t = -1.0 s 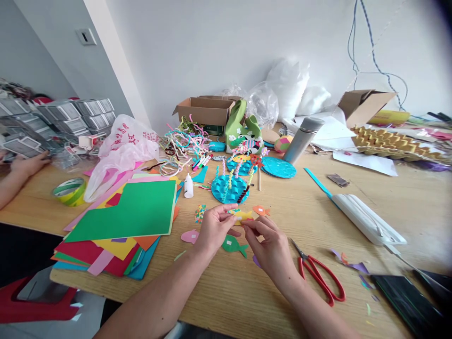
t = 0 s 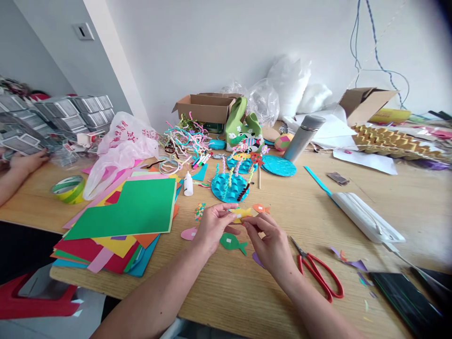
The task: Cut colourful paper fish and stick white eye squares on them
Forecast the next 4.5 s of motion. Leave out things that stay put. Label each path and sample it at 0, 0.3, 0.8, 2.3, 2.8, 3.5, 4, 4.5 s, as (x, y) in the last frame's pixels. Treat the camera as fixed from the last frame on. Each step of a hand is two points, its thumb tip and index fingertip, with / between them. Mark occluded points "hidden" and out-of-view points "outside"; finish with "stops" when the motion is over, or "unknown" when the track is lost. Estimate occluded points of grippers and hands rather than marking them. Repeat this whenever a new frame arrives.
left hand: (241, 214)/(239, 205) (245, 218)/(242, 208) (245, 219)/(242, 209) (247, 219)/(242, 212) (246, 220)/(243, 212) (244, 220)/(243, 213) (249, 222)/(243, 213) (249, 223)/(242, 214)

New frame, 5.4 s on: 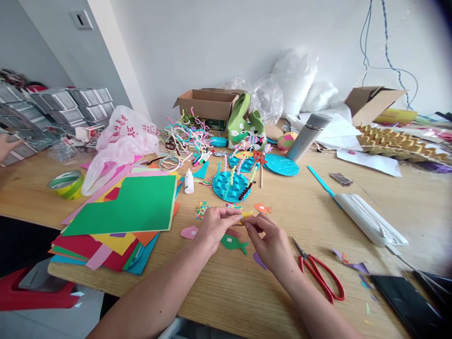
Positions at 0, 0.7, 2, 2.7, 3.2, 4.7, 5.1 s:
yellow paper fish: (245, 215) (243, 215) (243, 219) (243, 218) (243, 220) (229, 281) (234, 281)
left hand: (246, 217)/(244, 212) (243, 217)/(241, 210) (245, 219)/(244, 212) (245, 217)/(244, 211) (242, 217)/(242, 210) (225, 314)/(236, 290) (225, 313)/(235, 290)
right hand: (247, 223)/(241, 226) (248, 223)/(243, 225) (249, 222)/(244, 226) (250, 223)/(246, 227) (252, 222)/(245, 225) (243, 281)/(238, 287) (248, 281)/(241, 285)

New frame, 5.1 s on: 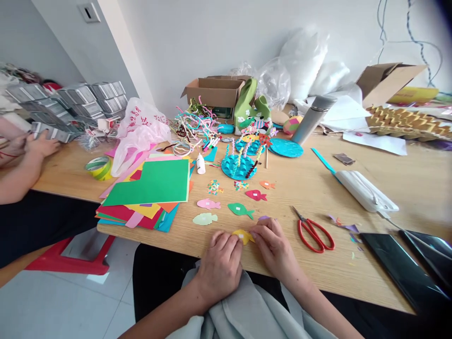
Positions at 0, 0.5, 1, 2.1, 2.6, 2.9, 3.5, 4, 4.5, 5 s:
left hand: (236, 257)/(244, 243) (243, 258)/(247, 242) stops

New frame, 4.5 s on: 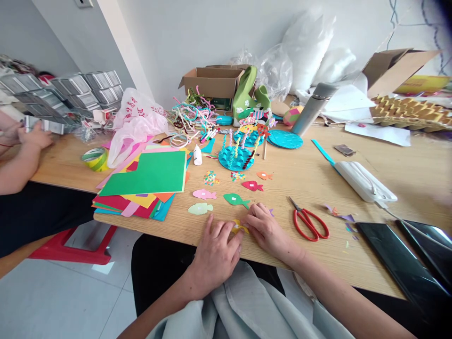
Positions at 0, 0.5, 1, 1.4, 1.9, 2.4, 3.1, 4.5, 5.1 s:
red-handled scissors: (308, 220) (308, 220) (308, 220) (308, 220) (308, 220) (308, 220) (308, 220) (308, 220) (295, 193)
small white paper square: hidden hidden hidden (236, 227) (236, 226) (236, 226) hidden (301, 201) (301, 201)
right hand: (248, 222)/(245, 230) (247, 221)/(245, 230) (248, 221)/(244, 229) (248, 220)/(243, 228) (249, 217)/(245, 222) (248, 225)/(240, 232) (236, 224)/(240, 230) (309, 203)/(314, 209) (295, 199)/(302, 205)

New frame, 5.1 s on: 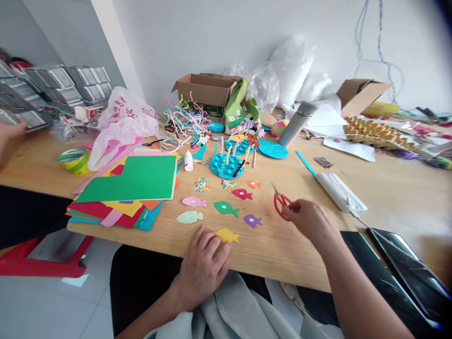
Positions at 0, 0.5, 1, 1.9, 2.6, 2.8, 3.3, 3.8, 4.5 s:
red-handled scissors: (282, 202) (272, 185) stops
left hand: (227, 257)/(231, 245) (226, 258)/(227, 250) (270, 255)/(262, 228) (267, 253)/(259, 232) (266, 253)/(257, 230) stops
right hand: (281, 208)/(287, 214) (282, 188)/(273, 185) (265, 214)/(260, 217) (262, 223)/(260, 229) stops

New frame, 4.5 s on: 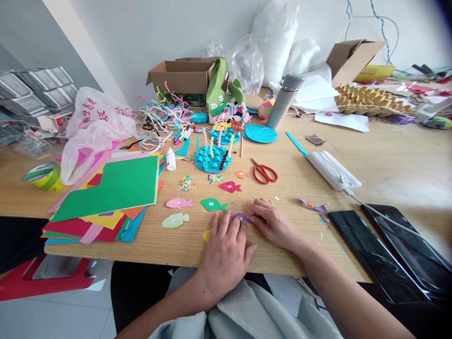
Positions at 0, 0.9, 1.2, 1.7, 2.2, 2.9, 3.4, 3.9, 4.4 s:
right hand: (251, 215)/(250, 222) (250, 215)/(249, 222) (250, 215)/(249, 222) (250, 215)/(249, 222) (250, 215)/(249, 221) (250, 213)/(248, 220) (255, 205)/(254, 211) (253, 215)/(244, 219) (243, 219)/(244, 225)

